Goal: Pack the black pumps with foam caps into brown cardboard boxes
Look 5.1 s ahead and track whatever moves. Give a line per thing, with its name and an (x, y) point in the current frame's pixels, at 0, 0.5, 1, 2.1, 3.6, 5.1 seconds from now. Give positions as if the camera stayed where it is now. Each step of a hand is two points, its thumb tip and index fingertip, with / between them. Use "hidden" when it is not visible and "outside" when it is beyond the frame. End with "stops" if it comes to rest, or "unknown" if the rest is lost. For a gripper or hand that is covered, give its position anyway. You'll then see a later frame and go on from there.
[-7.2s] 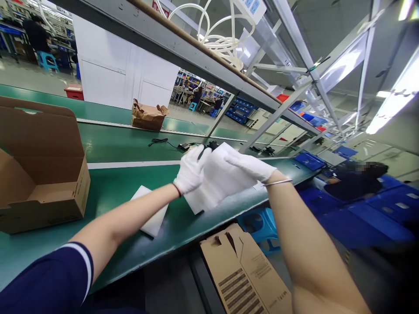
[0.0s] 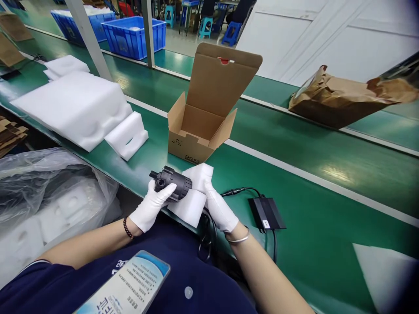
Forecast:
white foam cap: (193, 194) (198, 173) (203, 178) (193, 205) (196, 194) (199, 189)
white foam cap: (127, 135) (127, 135) (128, 135) (158, 176) (157, 186) (160, 176)
left hand: (174, 184)/(166, 177) (182, 213)/(169, 185) (134, 148)/(132, 129) (163, 165)/(163, 161) (204, 167)/(205, 161) (161, 183)/(167, 175)
right hand: (205, 175)/(187, 176) (180, 188)/(180, 176) (173, 189)/(167, 189) (187, 183)/(194, 185) (213, 155)/(210, 166) (196, 200)/(200, 181)

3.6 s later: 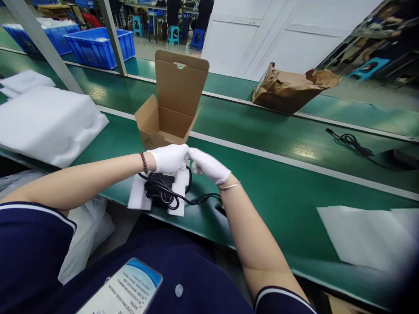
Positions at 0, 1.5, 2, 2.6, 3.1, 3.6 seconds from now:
black pump with cable: (160, 188) (162, 185) (157, 161) (150, 129) (151, 138) (151, 138)
white foam cap: (179, 192) (182, 187) (176, 158) (168, 124) (166, 128) (166, 128)
white foam cap: (139, 192) (142, 181) (138, 160) (132, 131) (132, 135) (132, 135)
black power adapter: (221, 208) (221, 208) (207, 187) (196, 171) (198, 174) (213, 180)
left hand: (182, 166)/(183, 160) (145, 188)/(151, 179) unknown
right hand: (188, 152)/(188, 163) (181, 198)/(183, 179) unknown

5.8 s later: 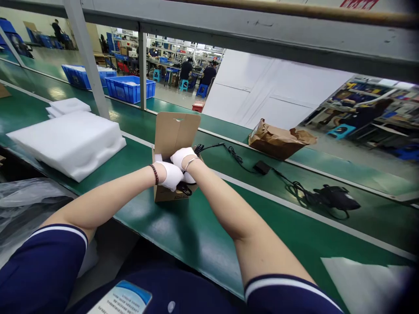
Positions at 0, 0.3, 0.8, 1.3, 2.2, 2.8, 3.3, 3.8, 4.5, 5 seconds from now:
left hand: (170, 188)/(178, 184) (162, 180)/(171, 177) (173, 168)/(185, 163) (160, 161)/(171, 162) (145, 156)/(149, 158) (136, 147)/(144, 152) (134, 162)/(139, 161) (135, 156)/(146, 148) (139, 159)/(139, 140) (142, 159)/(138, 145)
right hand: (174, 167)/(172, 164) (179, 168)/(184, 162) (185, 157)/(185, 159) (170, 166)/(174, 166) (156, 168)/(159, 170) (151, 151)/(151, 152) (139, 163)/(140, 160) unknown

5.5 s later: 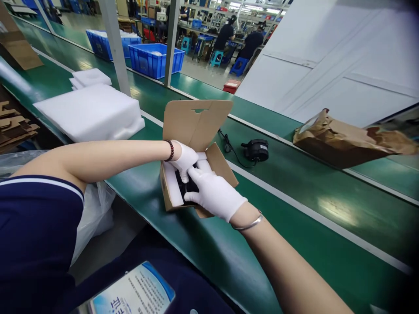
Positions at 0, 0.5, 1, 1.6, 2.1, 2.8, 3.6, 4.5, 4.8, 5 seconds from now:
brown cardboard box: (193, 179) (199, 173) (203, 169) (201, 170) (202, 172) (203, 168) (253, 141) (229, 131) stops
black pump with cable: (187, 184) (194, 162) (205, 181) hidden hidden hidden hidden hidden hidden hidden
left hand: (183, 179)/(185, 170) (189, 206)/(199, 177) (197, 191)/(209, 168) (193, 179)/(186, 161) (194, 190)/(194, 184) (202, 194)/(190, 178) (265, 157)/(267, 139) outside unknown
right hand: (187, 195)/(187, 178) (195, 190)/(192, 180) (215, 151)/(214, 145) (222, 186)/(221, 174) (214, 193)/(218, 189) (207, 194)/(202, 188) outside unknown

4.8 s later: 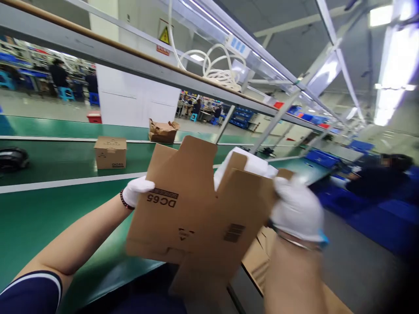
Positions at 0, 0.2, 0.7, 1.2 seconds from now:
brown DC65 cardboard box blank: (200, 218) (143, 216) (123, 221) (133, 221)

